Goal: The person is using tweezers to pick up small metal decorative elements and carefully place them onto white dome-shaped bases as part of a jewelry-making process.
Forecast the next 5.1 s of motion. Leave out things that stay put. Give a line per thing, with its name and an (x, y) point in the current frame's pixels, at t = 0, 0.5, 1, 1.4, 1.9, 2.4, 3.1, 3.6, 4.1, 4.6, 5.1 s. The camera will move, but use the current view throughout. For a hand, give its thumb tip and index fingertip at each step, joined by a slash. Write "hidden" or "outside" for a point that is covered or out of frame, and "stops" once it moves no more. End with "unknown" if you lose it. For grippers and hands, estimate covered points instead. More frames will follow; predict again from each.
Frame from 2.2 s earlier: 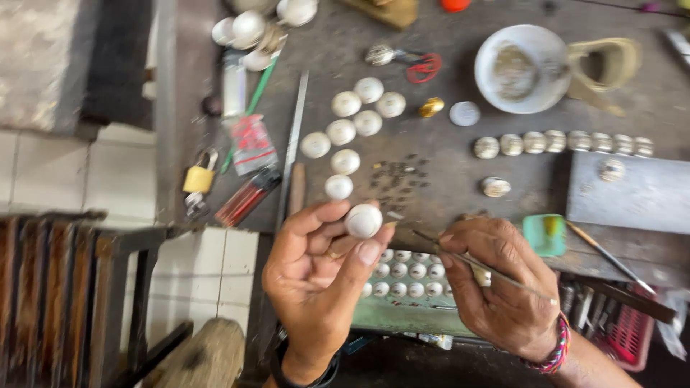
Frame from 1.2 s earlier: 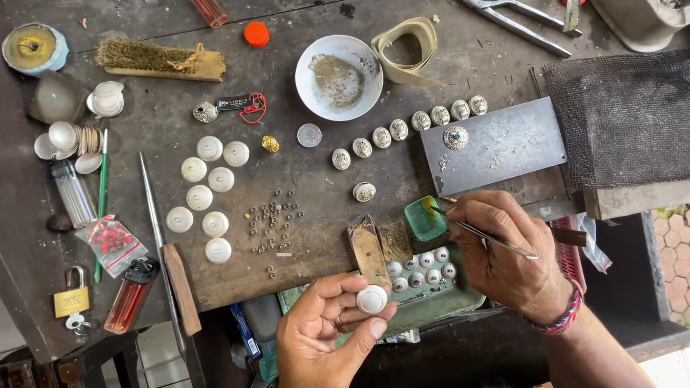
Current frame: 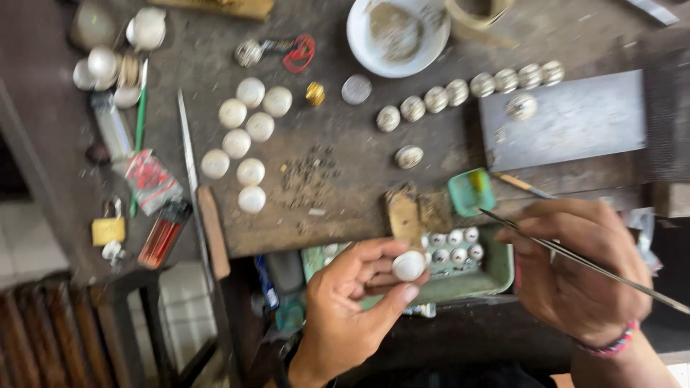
metal tweezers: (582, 260) (501, 327) (497, 329) (491, 330) (487, 287) (505, 285) (505, 283) (525, 301) (495, 325) stops
tiny metal ring ornament: (480, 209) (408, 271) (406, 271) stops
left hand: (418, 289)/(406, 250) (407, 290)/(400, 251) (408, 288)/(402, 250) (410, 289)/(400, 251) (410, 291)/(399, 250) (408, 292)/(400, 253) (411, 293)/(400, 253) (413, 292)/(397, 258) stops
right hand: (518, 233)/(523, 230) (453, 300)/(453, 292) (445, 303)/(443, 292) (439, 301)/(438, 290) (464, 293)/(472, 279) (455, 286)/(460, 274) (452, 284)/(458, 274) (480, 299)/(483, 291) (451, 323)/(452, 290) stops

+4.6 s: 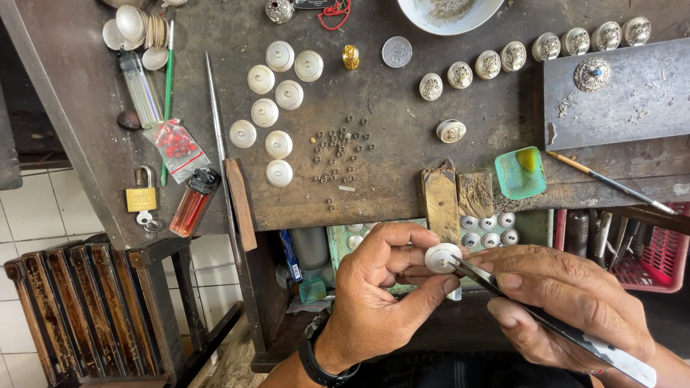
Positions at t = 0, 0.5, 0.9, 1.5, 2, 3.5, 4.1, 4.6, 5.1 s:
metal tweezers: (553, 321) (552, 321) (555, 321) (560, 322) (557, 320) (528, 311) (536, 313) (586, 341) (389, 345)
white dome-shaped base: (443, 258) (443, 257) (443, 257) (445, 256) (445, 256) (459, 265) (469, 263) (493, 279) (365, 328)
white dome-shaped base: hidden hidden hidden hidden hidden hidden hidden (422, 252) (277, 254)
tiny metal ring ornament: (446, 260) (446, 260) (446, 259) (448, 259) (448, 258) (462, 268) (469, 266) (496, 282) hidden
left hand: (458, 282)/(437, 243) (459, 281)/(436, 243) (457, 280)/(436, 242) (451, 281)/(445, 236) (452, 279)/(446, 238) (453, 284)/(463, 232) (462, 284)/(471, 234) (416, 280)/(416, 226) (280, 287)/(267, 230)
right hand: (500, 315)/(503, 279) (499, 313)/(502, 280) (504, 317)/(507, 281) (507, 314)/(511, 283) (503, 311)/(507, 282) (473, 283)/(524, 298) (480, 276)/(528, 297) (501, 299)/(562, 315) (376, 340)/(388, 334)

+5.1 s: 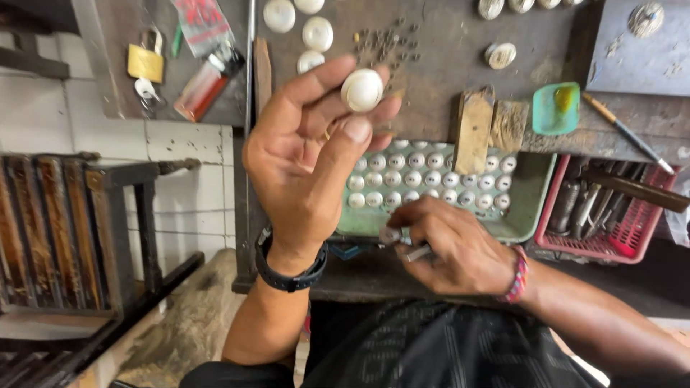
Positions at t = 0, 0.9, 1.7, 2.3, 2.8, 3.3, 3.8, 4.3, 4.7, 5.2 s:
metal tweezers: (415, 252) hidden hidden hidden (428, 209) (674, 180) (439, 108) (411, 98) (414, 98) outside
white dome-shaped base: (362, 89) (366, 142) (372, 139) (382, 133) (452, 157) (502, 218) (481, 266) (481, 263) (481, 262) (517, 232)
tiny metal ring ornament: hidden hidden hidden hidden hidden hidden hidden (340, 99) (342, 99) (606, 64)
left hand: (363, 124)/(350, 65) (369, 162)/(359, 131) (379, 162)/(367, 122) (386, 157)/(377, 110) (457, 171)/(464, 132) (500, 223)/(513, 209) (484, 275)/(495, 262) (483, 269)/(498, 264) (482, 269)/(498, 260) (518, 252)/(533, 219)
right hand: (401, 247)/(417, 240) (448, 139)/(460, 133) (450, 139)/(458, 139) (463, 139)/(469, 128) (438, 214)/(456, 216) outside/(629, 173) (398, 118)/(396, 97) (377, 101)/(377, 89) (380, 102)/(380, 90) (656, 96)/(656, 95)

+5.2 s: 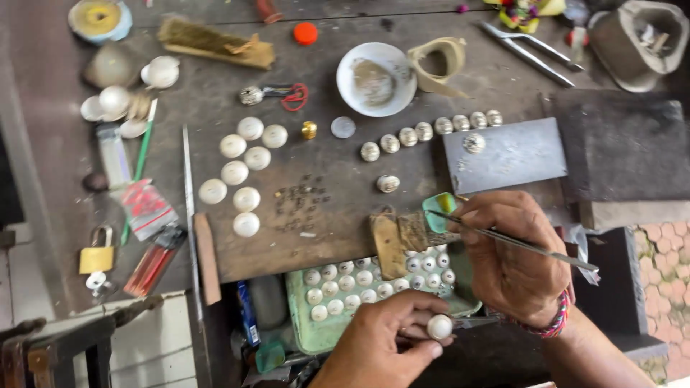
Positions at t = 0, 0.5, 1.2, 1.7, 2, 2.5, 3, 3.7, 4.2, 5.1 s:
metal tweezers: (513, 240) (515, 228) (505, 223) (511, 224) (540, 253) (495, 311) (490, 310) (502, 287) (491, 295) (492, 299)
white dome-shaped base: (439, 327) (433, 303) (433, 302) (430, 300) (420, 285) (405, 279) stops
tiny metal ring ornament: (429, 210) (464, 201) (457, 198) (459, 199) (455, 223) (408, 281) stops
left hand: (443, 346)/(449, 310) (442, 321)/(437, 290) (440, 321)/(438, 288) (440, 316)/(433, 285) (426, 304)/(422, 269) (413, 297)/(405, 261) stops
right hand: (467, 224)/(467, 223) (493, 211)/(488, 209) (484, 208)/(481, 206) (490, 208)/(484, 207) (488, 233)/(495, 235) (452, 295)/(451, 290) (449, 293)/(448, 288) (459, 286)/(462, 283) (447, 294)/(446, 287) (448, 293)/(443, 290)

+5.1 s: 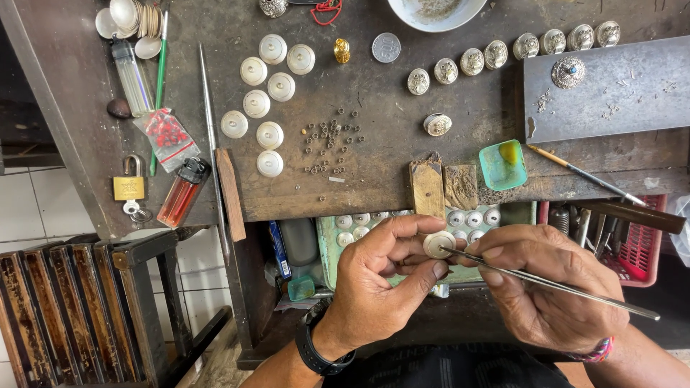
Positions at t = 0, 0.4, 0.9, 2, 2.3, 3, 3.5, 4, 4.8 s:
metal tweezers: (550, 283) (546, 281) (544, 280) (545, 283) (546, 282) (633, 286) (554, 289) (523, 287) (521, 263)
white dome-shaped base: (439, 244) (438, 244) (438, 244) (441, 244) (440, 244) (443, 248) (445, 255) (452, 253) (450, 244)
tiny metal ring ornament: (441, 248) (441, 248) (441, 248) (442, 250) (441, 249) (444, 250) (445, 257) (453, 257) (451, 247)
left hand: (447, 267)/(442, 227) (446, 267)/(441, 225) (444, 267)/(441, 225) (449, 268)/(443, 227) (448, 268)/(443, 228) (456, 270)/(441, 235) (465, 274)/(438, 244) (469, 274)/(441, 241) (457, 267)/(445, 229)
right hand: (491, 268)/(486, 262) (486, 267)/(483, 261) (486, 264)/(485, 258) (489, 269)/(492, 257) (490, 268)/(494, 256) (576, 277)/(555, 260) (491, 280)/(531, 275) (476, 268)/(513, 272) (471, 259)/(511, 260)

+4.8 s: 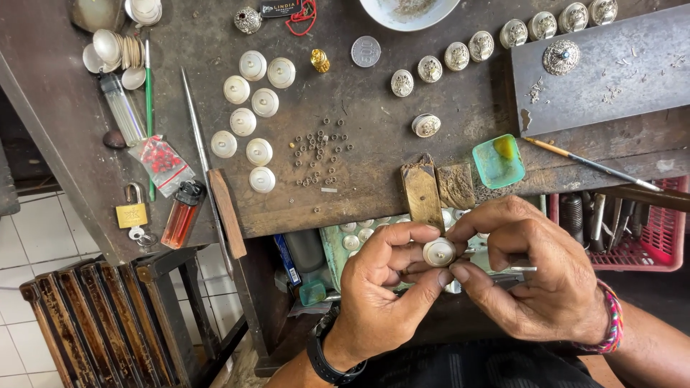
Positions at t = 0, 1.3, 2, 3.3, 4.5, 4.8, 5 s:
metal tweezers: (511, 271) (504, 262) (507, 261) (581, 361) hidden hidden hidden
white dome-shaped base: (439, 252) (441, 254) (441, 259) (457, 302) hidden hidden hidden
tiny metal ring ornament: (440, 255) (443, 258) (442, 263) (462, 304) hidden hidden hidden
left hand: (449, 274)/(434, 236) (452, 271)/(433, 242) (456, 278)/(436, 247) (338, 285)/(323, 258) (326, 328)/(306, 313) (341, 314)/(318, 308) (345, 310)/(321, 304)
right hand: (460, 267)/(500, 267) (453, 264)/(492, 265) (457, 273)/(497, 273) (467, 317)/(516, 331) (452, 196)/(466, 185) (446, 203)/(442, 167) (447, 198)/(442, 162)

